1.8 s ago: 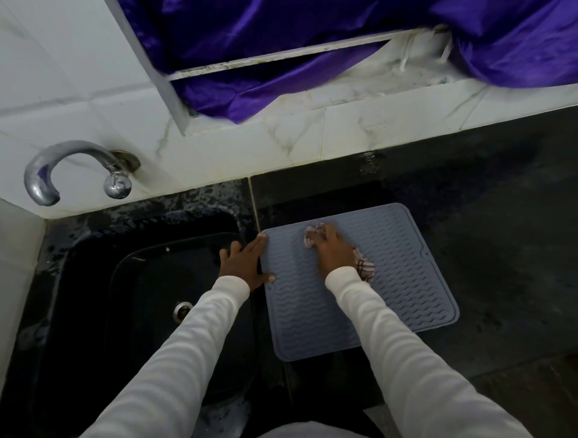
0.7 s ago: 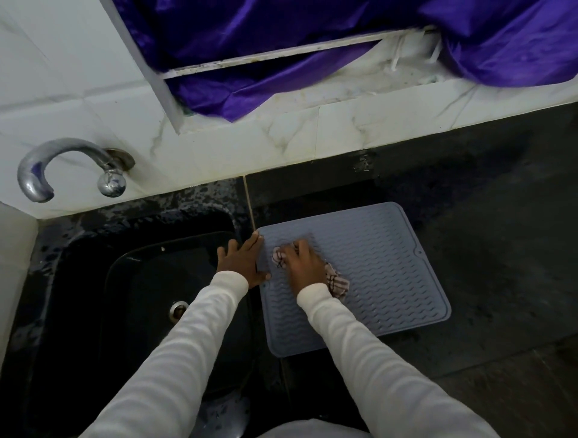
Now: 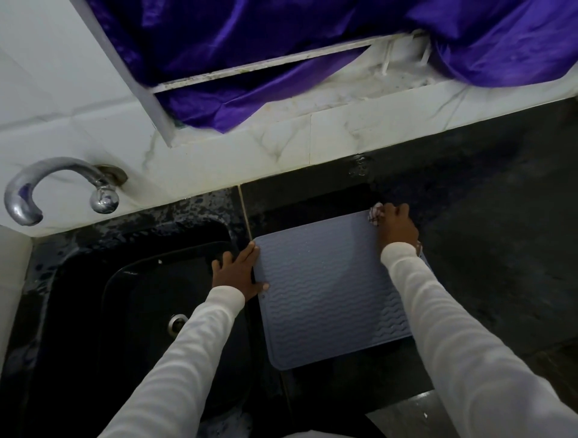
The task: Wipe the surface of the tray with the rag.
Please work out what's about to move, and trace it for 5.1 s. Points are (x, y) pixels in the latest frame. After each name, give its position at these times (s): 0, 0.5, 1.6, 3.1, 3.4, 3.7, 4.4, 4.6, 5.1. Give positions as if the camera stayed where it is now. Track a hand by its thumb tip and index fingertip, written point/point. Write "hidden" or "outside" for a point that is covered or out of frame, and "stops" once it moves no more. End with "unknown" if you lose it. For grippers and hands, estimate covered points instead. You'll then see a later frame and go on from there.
checkered rag: (377, 215) (286, 260) (271, 273) (325, 271) (327, 271) (363, 258) (288, 286) (277, 289) (372, 255)
left hand: (267, 283)/(258, 245) (267, 284)/(258, 245) (263, 282)/(255, 244) (271, 303)/(258, 254) (271, 302)/(259, 258) (271, 303)/(261, 259) (270, 296)/(262, 262) stops
right hand: (385, 223)/(390, 213) (293, 268)/(288, 251) (276, 281)/(274, 264) (335, 278)/(333, 263) (337, 283)/(335, 267) (375, 264)/(372, 247) (294, 290)/(290, 276) (291, 297)/(283, 279) (379, 261)/(378, 251)

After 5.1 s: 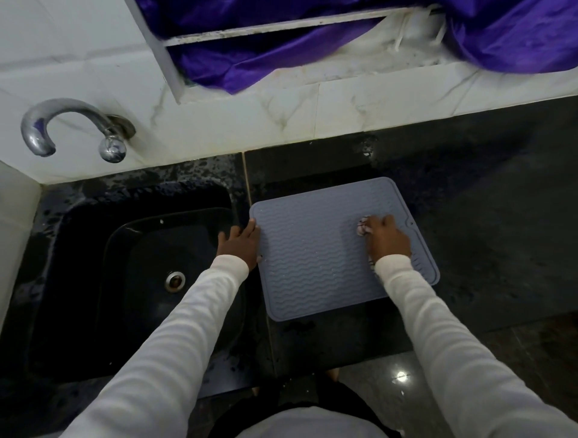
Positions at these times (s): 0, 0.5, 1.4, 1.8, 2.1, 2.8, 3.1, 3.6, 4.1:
checkered rag: (365, 228) (269, 234) (374, 213) (299, 240) (274, 249) (297, 256) (281, 272) (356, 248) (324, 264)
left hand: (260, 256)/(257, 224) (260, 254)/(258, 224) (262, 256)/(257, 224) (265, 250)/(257, 219) (267, 249)/(256, 220) (265, 252)/(256, 223) (263, 251)/(256, 221) (268, 250)/(258, 220) (272, 257)/(257, 222)
right hand: (371, 233)/(371, 224) (277, 239)/(278, 225) (376, 219)/(382, 215) (305, 252)/(299, 242) (280, 253)/(277, 240) (300, 265)/(302, 252) (285, 287)/(289, 275) (357, 252)/(366, 243) (331, 271)/(328, 258)

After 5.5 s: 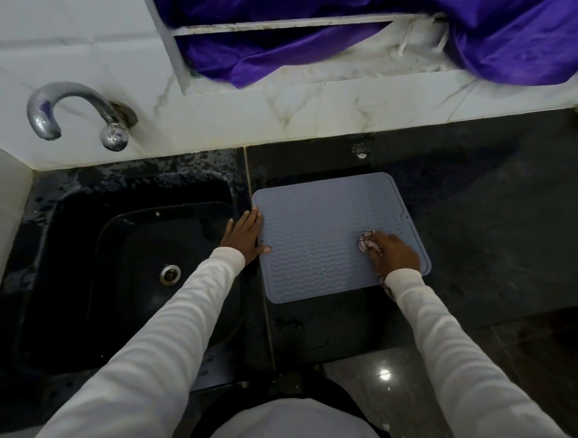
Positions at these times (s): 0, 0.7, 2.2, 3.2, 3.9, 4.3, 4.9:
checkered rag: (367, 243) (301, 242) (374, 251) (318, 278) (295, 289) (381, 271) (289, 278)
left hand: (269, 246)/(260, 212) (274, 258)/(260, 216) (268, 269)/(261, 219) stops
right hand: (370, 250)/(374, 234) (303, 249)/(304, 235) (376, 257)/(379, 244) (324, 282)/(322, 266) (302, 298)/(299, 286) (384, 276)/(382, 260) (290, 279)/(289, 270)

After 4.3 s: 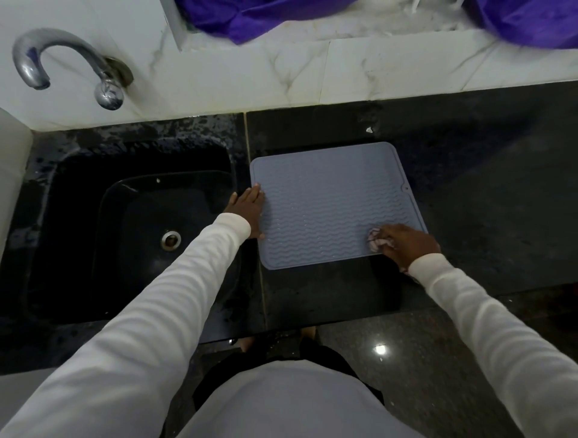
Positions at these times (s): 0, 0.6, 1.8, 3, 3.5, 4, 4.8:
checkered rag: (377, 241) (284, 243) (389, 216) (355, 209) (290, 208) (376, 202) (357, 207)
right hand: (380, 246)/(379, 231) (285, 244)/(285, 236) (382, 217)/(389, 215) (357, 208)/(361, 195) (294, 222)/(290, 202) (379, 203)/(383, 188) (363, 220)/(364, 195)

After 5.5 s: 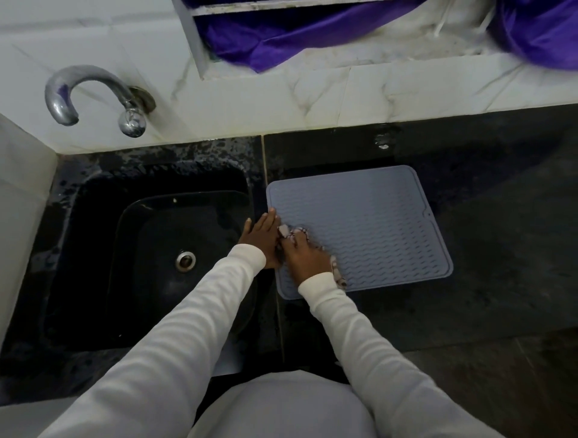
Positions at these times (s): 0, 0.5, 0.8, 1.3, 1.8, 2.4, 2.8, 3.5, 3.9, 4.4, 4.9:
checkered rag: (291, 234) (419, 226) (383, 207) (287, 207) (402, 198) (279, 186) (355, 177) (276, 188) (317, 179) (414, 177) (292, 202)
left hand: (281, 260)/(276, 214) (280, 261)/(277, 213) (282, 259)/(277, 212) (283, 257)/(274, 206) (285, 255)/(276, 203) (285, 258)/(276, 202) (285, 256)/(276, 201) (284, 248)/(279, 199) (283, 257)/(276, 200) stops
right hand: (292, 258)/(288, 236) (422, 229)/(428, 209) (386, 205)/(387, 187) (295, 225)/(291, 199) (405, 200)/(409, 187) (280, 195)/(281, 182) (357, 175)/(353, 163) (280, 189)/(278, 180) (323, 183)/(321, 165) (418, 173)/(423, 162) (292, 217)/(295, 198)

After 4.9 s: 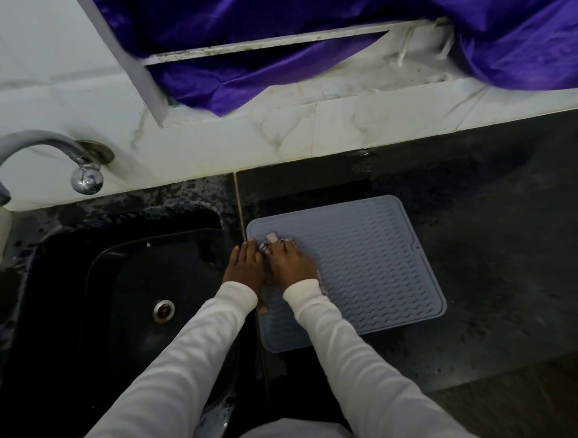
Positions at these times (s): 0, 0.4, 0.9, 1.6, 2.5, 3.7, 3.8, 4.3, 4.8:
checkered rag: (270, 244) (337, 230) (352, 221) (354, 248) (288, 278) (268, 280) (269, 280) (400, 259) (333, 268)
left hand: (265, 307)/(256, 244) (264, 307)/(254, 243) (265, 309)/(253, 244) (266, 308)/(253, 247) (267, 306)/(258, 251) (269, 318)/(258, 253) stops
right hand: (271, 260)/(274, 239) (340, 237)/(342, 216) (355, 226)/(362, 210) (357, 251)/(360, 230) (301, 300)/(296, 276) (269, 306)/(270, 283) (277, 304)/(275, 281) (405, 274)/(408, 247) (337, 278)/(337, 257)

